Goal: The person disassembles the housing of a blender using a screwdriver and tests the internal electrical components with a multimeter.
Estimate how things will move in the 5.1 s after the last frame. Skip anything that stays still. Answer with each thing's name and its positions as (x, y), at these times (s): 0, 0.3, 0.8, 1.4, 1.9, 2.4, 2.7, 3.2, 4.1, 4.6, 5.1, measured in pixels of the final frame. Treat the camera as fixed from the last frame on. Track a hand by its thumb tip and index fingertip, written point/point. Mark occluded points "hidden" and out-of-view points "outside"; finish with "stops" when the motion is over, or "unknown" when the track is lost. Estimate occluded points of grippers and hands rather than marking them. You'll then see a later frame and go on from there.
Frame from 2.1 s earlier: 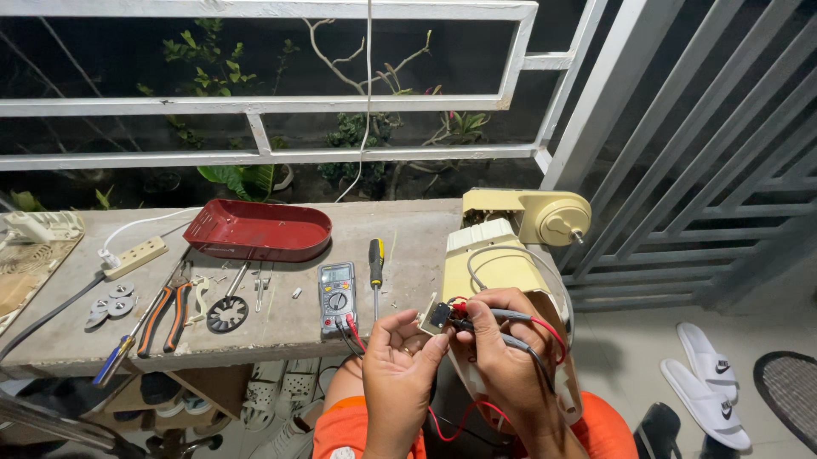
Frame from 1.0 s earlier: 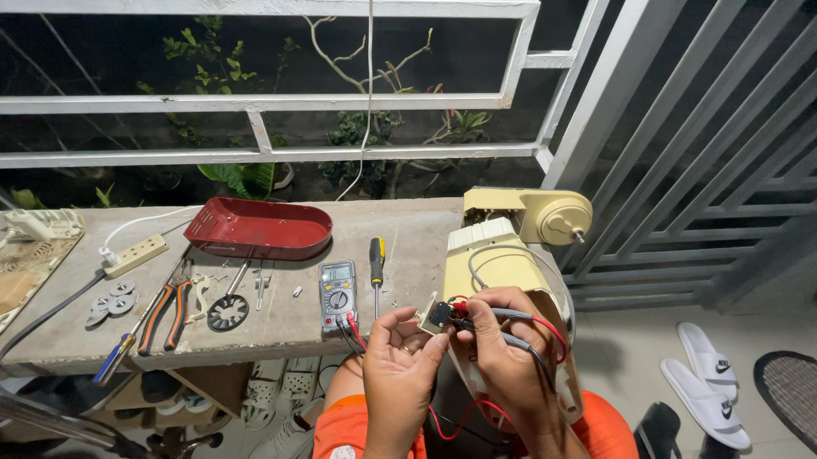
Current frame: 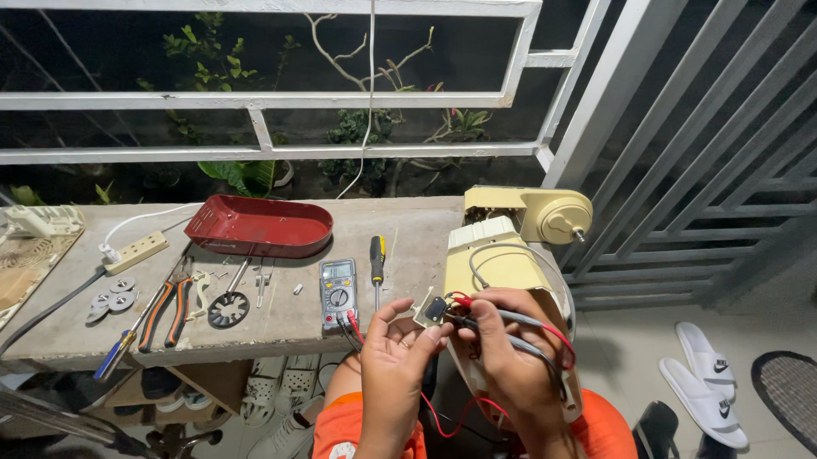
black microswitch on cream bracket: (431, 309) (432, 310) (443, 324) (454, 337) (454, 335) (456, 336) (465, 337) (469, 335) (470, 335) (473, 331) (471, 327)
red and black multimeter probes: (507, 326) (518, 343) (518, 347) (522, 343) (527, 343) (528, 360) (540, 365) (537, 366) (529, 352) (528, 347) (527, 345)
left hand: (436, 329)/(412, 302) (429, 323)/(417, 314) (441, 337)/(428, 330) (463, 360)/(445, 333) (460, 359)/(444, 328) (462, 363)/(449, 333) (471, 363)/(458, 332) (478, 364)/(462, 332) (480, 361)/(460, 331) (482, 358)/(465, 327) (480, 357)/(456, 318)
right hand: (480, 302)/(474, 302) (498, 318)/(487, 321) (505, 321)/(487, 320) (507, 319)/(491, 331) (515, 318)/(499, 329) (507, 344)/(501, 339) (517, 346)/(513, 336) (514, 340)/(510, 341) (507, 329)/(501, 332) (508, 321)/(502, 329) (505, 321)/(501, 328)

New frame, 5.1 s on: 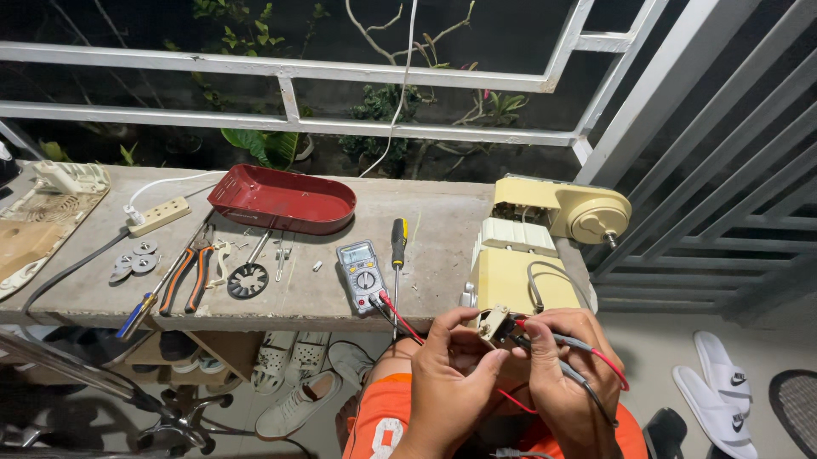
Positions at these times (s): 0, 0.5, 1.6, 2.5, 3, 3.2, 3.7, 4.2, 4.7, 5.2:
black microswitch on cream bracket: (497, 325) (499, 329) (501, 328) (498, 323) (492, 323) (491, 323) (490, 324) (488, 330) (493, 330) (505, 344)
red and black multimeter probes: (558, 351) (563, 347) (561, 346) (559, 342) (559, 348) (558, 344) (561, 348) (576, 357) (556, 367) (568, 345)
left hand: (503, 357)/(481, 314) (505, 356)/(487, 320) (506, 354)/(489, 322) (500, 350)/(488, 320) (501, 351)/(481, 314) (500, 352)/(478, 314) (494, 349)/(475, 315) (482, 344)/(477, 317) (482, 338)/(481, 323) (503, 344)/(514, 329)
right hand: (536, 323)/(531, 330) (543, 321)/(537, 330) (541, 319)/(531, 326) (539, 315)/(531, 323) (542, 317)/(531, 326) (539, 315)/(528, 326) (539, 315)/(527, 326) (562, 329)/(543, 331) (525, 346)/(526, 350) (543, 322)/(545, 325)

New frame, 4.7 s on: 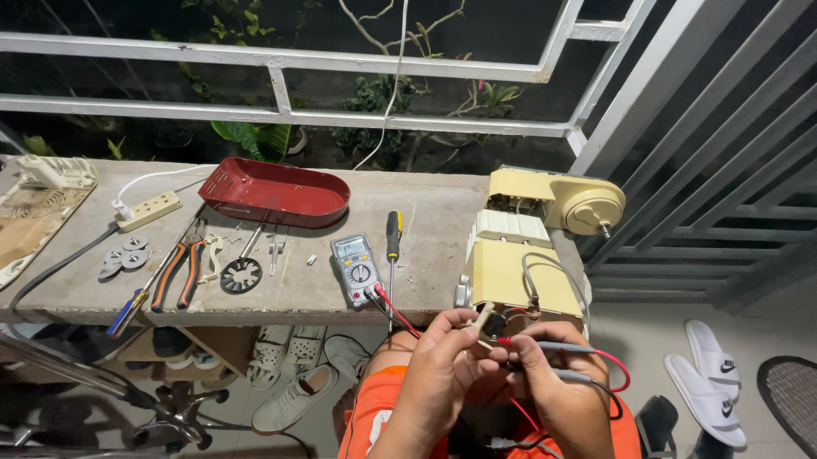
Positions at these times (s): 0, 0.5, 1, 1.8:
black microswitch on cream bracket: (489, 323) (501, 336) (506, 344) hidden
red and black multimeter probes: (551, 358) (564, 337) (546, 333) (546, 331)
left hand: (478, 331)/(477, 316) (498, 336)/(510, 321) (501, 321)/(508, 326) (503, 323)/(511, 331)
right hand: (521, 338)/(522, 342) (539, 314)/(541, 317) (573, 321)/(570, 287) (535, 312)/(535, 300)

